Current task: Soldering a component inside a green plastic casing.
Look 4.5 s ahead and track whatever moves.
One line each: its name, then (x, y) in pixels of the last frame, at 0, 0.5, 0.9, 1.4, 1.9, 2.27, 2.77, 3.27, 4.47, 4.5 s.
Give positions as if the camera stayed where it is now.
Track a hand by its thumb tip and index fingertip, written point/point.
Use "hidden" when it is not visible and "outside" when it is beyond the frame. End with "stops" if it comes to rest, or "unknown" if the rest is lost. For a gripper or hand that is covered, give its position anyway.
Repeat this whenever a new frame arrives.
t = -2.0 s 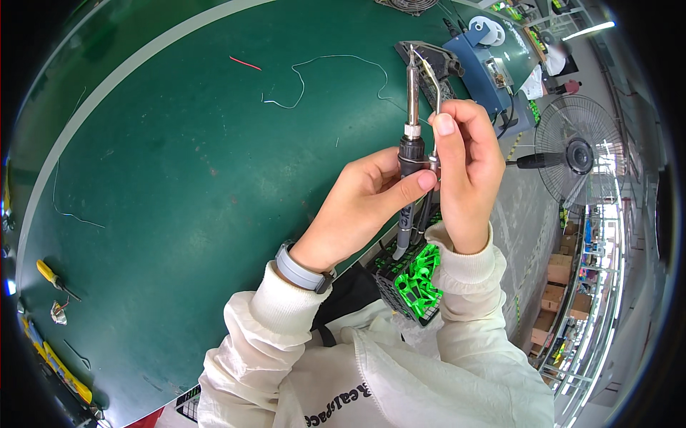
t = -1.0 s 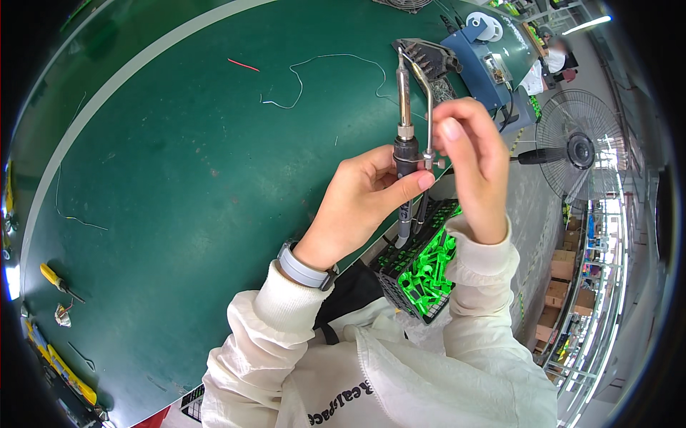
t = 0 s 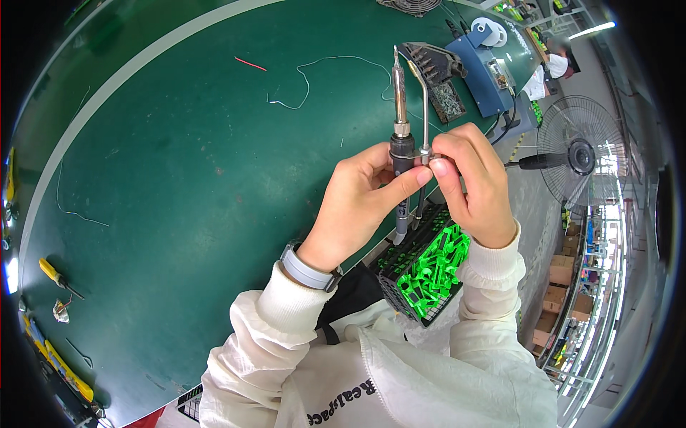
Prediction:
soldering iron with solder feed tube: (402, 148) (416, 161) (417, 161) (413, 159) (412, 161) (413, 160) (418, 163) (414, 161) stops
left hand: (425, 177)/(425, 159) (432, 185)/(424, 174) (431, 187)/(429, 169) (434, 185)/(433, 171) (430, 190)/(428, 173) stops
right hand: (435, 159)/(436, 148) (446, 124)/(443, 127) (449, 125)/(445, 133) (439, 170)/(446, 168) (436, 179)/(450, 177) (435, 179)/(450, 174) (443, 133)/(451, 143) (448, 168)/(456, 165) (444, 181)/(455, 176) (443, 180)/(454, 176)

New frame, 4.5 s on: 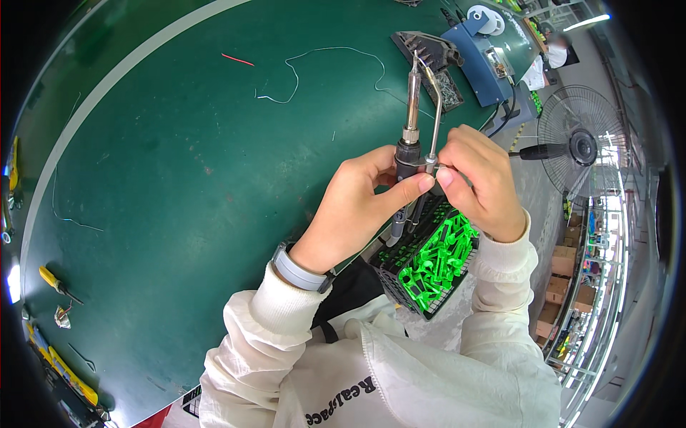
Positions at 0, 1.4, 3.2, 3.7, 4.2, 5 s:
soldering iron with solder feed tube: (407, 154) (352, 117) (371, 103) (362, 107) (358, 113) (338, 127)
left hand: (427, 182)/(425, 169) (374, 121)/(390, 120) unknown
right hand: (440, 173)/(452, 168) (368, 252)/(369, 209) (395, 123)/(380, 108) (384, 121)/(373, 104) (376, 123)/(369, 107) (364, 125)/(354, 115)

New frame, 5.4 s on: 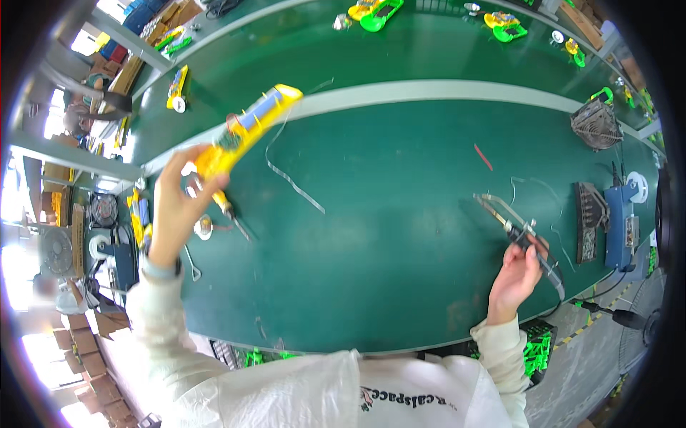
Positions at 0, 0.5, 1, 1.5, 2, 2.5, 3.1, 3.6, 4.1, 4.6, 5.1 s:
soldering iron with solder feed tube: (519, 236) (523, 225) (526, 211) (547, 176) (600, 193) (628, 178) (612, 172) (594, 188) (569, 206) (533, 259) (534, 271)
yellow casing with battery, circuit board and reflector: (247, 131) (372, 306) (380, 297) stops
green plastic casing with black panel: hidden hidden hidden (268, 387) (268, 387) (274, 382) (274, 392) (261, 402) (272, 380) (395, 333) (396, 308)
left hand: (223, 178)/(208, 152) (337, 324)/(335, 291) (342, 297)/(327, 267) (275, 357)/(274, 353) (314, 372)/(313, 372) (296, 383)/(291, 382) (294, 396)/(291, 394) (271, 410)/(265, 408) (269, 388)/(263, 385) (361, 325)/(362, 318) (338, 307)/(328, 297)
right hand: (536, 248)/(531, 234) (538, 239)/(532, 221) (539, 219)/(532, 208) (553, 186)/(547, 185) (604, 196)/(599, 191) (637, 190)/(630, 180) (618, 176)/(609, 167) (601, 178)/(595, 175) (570, 216)/(564, 212) (551, 273)/(543, 250) (559, 285)/(545, 260)

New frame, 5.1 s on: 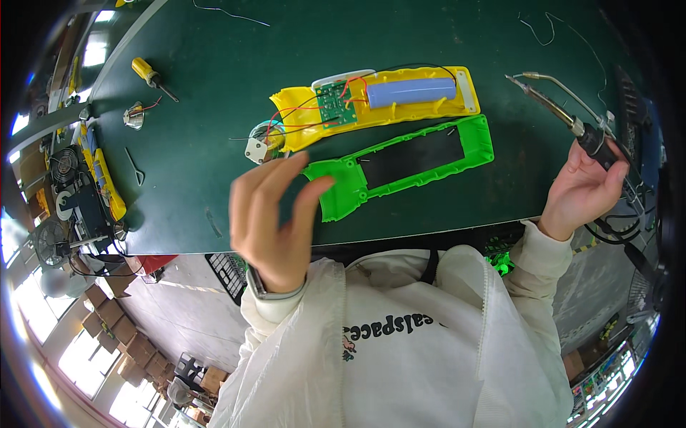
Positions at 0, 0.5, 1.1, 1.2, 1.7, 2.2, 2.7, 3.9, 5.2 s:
soldering iron with solder feed tube: (592, 140) (589, 141) (587, 138) (583, 153) (574, 169) (553, 175) (545, 179) (544, 182) (534, 176)
green plastic casing with black panel: (402, 165) (402, 165) (426, 150) (427, 150) (406, 137) (417, 141) (421, 143) (425, 144) (400, 147)
left hand: (306, 170)/(285, 151) (214, 143)/(212, 135) (426, 166)/(425, 152) (420, 159)/(423, 149) (400, 145)/(408, 137) (420, 144)/(430, 135) (422, 140)/(432, 131) (418, 142)/(430, 133) (413, 144)/(419, 135)
right hand: (626, 171)/(604, 130) (623, 166)/(597, 125) (607, 171)/(602, 129) (601, 180)/(598, 140) (601, 181)/(591, 153) (584, 198)/(584, 164) (565, 202)/(577, 170) (573, 206)/(575, 176) (560, 196)/(565, 165)

